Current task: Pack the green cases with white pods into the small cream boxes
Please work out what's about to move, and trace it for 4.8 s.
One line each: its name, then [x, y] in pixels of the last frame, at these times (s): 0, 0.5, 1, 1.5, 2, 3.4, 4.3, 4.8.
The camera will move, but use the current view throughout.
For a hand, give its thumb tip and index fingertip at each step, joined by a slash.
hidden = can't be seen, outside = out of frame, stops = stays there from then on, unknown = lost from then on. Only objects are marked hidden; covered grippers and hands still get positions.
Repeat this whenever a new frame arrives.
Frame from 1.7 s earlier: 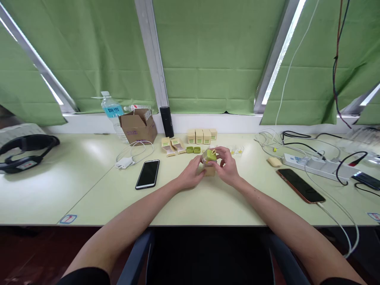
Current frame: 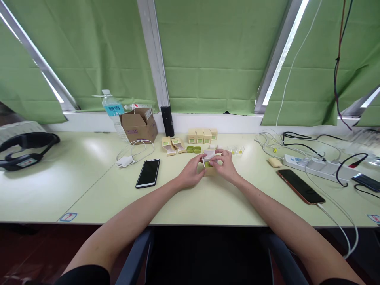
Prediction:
small cream box: [209, 169] [207, 170] [207, 170] [207, 170] [206, 170] [207, 169] [209, 164] [208, 162]
left hand: [205, 171]/[207, 156] [203, 172]/[205, 158] [204, 161]/[201, 155] [206, 164]/[205, 158] [202, 165]/[202, 162] [200, 169]/[203, 168] [196, 170]/[203, 166] [203, 183]/[216, 183]
right hand: [210, 162]/[208, 163] [214, 158]/[216, 153] [211, 160]/[215, 153] [211, 163]/[210, 156] [213, 164]/[211, 164] [214, 164]/[213, 171] [215, 157]/[213, 160] [212, 160]/[212, 154]

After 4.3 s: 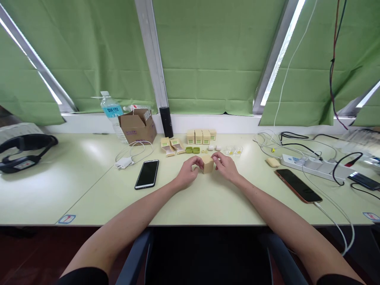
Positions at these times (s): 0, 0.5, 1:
left hand: [195, 170]/[202, 166] [202, 184]/[215, 183] [193, 166]/[198, 161]

